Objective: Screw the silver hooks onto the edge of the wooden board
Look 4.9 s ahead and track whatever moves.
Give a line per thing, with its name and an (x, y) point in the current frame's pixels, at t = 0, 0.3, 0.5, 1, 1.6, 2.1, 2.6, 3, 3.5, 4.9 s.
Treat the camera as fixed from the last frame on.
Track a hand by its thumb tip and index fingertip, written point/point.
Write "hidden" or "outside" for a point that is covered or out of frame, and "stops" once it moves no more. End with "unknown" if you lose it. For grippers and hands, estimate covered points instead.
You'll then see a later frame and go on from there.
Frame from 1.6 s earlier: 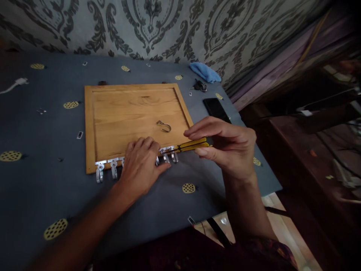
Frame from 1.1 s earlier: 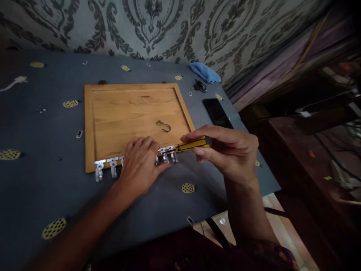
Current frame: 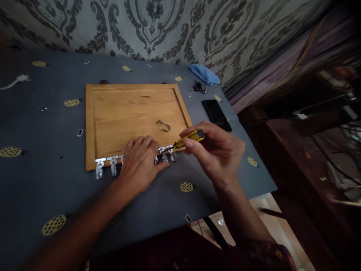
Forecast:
yellow and black screwdriver: (185, 141) (188, 141) (187, 140) (190, 140) (204, 135) (196, 140) (192, 143) (191, 136) (169, 146) (185, 146)
right hand: (178, 138)/(178, 137) (184, 136)/(183, 136) (181, 135)/(182, 135) (187, 134)/(186, 134) (215, 128)/(205, 123) (205, 138)/(198, 131) (193, 141)/(191, 135) (199, 131)/(193, 130) (188, 120)/(188, 152) (228, 114)/(217, 151)

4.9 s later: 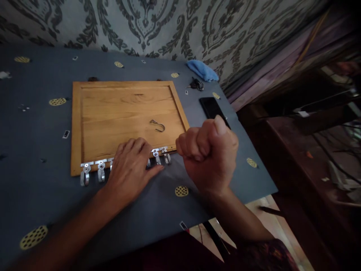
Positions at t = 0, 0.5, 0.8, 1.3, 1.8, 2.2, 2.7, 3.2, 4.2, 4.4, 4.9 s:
yellow and black screwdriver: (174, 151) (177, 147) (200, 140) (204, 142) (200, 137) (205, 137) (199, 140) (198, 143) (197, 139) stops
left hand: (160, 164)/(152, 155) (160, 165)/(151, 155) (162, 165)/(155, 151) (167, 165)/(158, 152) (166, 164)/(159, 152) stops
right hand: (221, 113)/(210, 156) (221, 108)/(207, 150) (222, 108)/(208, 131) (217, 116)/(209, 131) (208, 120)/(196, 127) (214, 122)/(205, 129) (201, 128)/(195, 133) (195, 141)/(188, 142) (192, 143)/(183, 137) (191, 143)/(185, 136) (193, 140)/(186, 127)

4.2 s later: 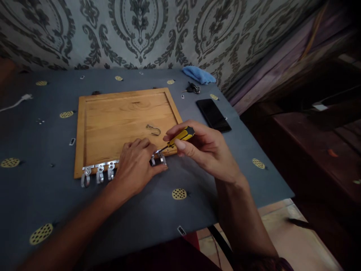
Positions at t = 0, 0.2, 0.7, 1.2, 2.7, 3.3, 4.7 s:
yellow and black screwdriver: (178, 139) (177, 138) (178, 138) (178, 139) (176, 136) (176, 137) (168, 132)
left hand: (163, 164)/(157, 155) (163, 164)/(156, 155) (164, 164)/(156, 155) (164, 165)/(156, 155) (160, 166)/(155, 155) (166, 156)/(161, 146) (172, 135)/(183, 129)
right hand: (171, 142)/(167, 138) (173, 143)/(170, 137) (173, 139)/(170, 128) (172, 139)/(171, 136) (169, 132)/(171, 132) (165, 136)/(168, 138) (159, 168)/(156, 142)

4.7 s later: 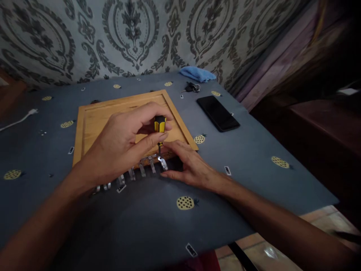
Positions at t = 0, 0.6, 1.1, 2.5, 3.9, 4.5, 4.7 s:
yellow and black screwdriver: (160, 130) (162, 135) (161, 129) hidden (150, 155) (156, 151) (157, 151)
left hand: (165, 133)/(176, 125) (182, 139)/(160, 138) (172, 133)/(172, 123) (229, 110)/(192, 138) (169, 91)/(156, 128) (167, 96)/(162, 128) (162, 95)/(161, 128)

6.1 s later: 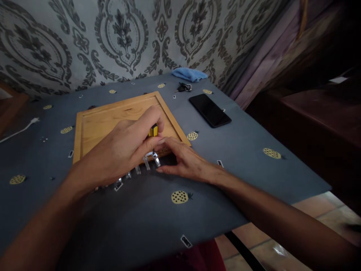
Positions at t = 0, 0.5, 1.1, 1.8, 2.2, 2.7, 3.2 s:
yellow and black screwdriver: (153, 133) (93, 93) (92, 123) (85, 138) (93, 148) (91, 151) (91, 151)
loose metal hook: (148, 130) (148, 130) (148, 130) (148, 130) (148, 130) (148, 130) (140, 126)
left hand: (164, 137)/(164, 138) (111, 77)/(103, 79) (108, 118)/(104, 117) (88, 133)/(82, 131) (89, 145)/(85, 147) (57, 136)/(51, 132) (53, 138)/(48, 135)
right hand: (157, 169)/(148, 146) (166, 146)/(162, 132) (160, 141)/(154, 139) (150, 136)/(144, 134) (143, 133)/(142, 135) (138, 133)/(137, 133) (140, 135)/(138, 135)

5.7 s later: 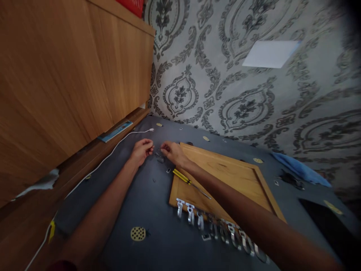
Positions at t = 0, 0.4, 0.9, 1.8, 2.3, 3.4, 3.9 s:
small screw: hidden (170, 148) (237, 190) (259, 243) (258, 240) (264, 240) hidden
right hand: (159, 150)/(159, 149) (168, 149)/(167, 153) (238, 192)/(234, 190) (264, 249)/(261, 250) (263, 246)/(264, 251) (269, 239)/(269, 250) (275, 259)/(259, 243)

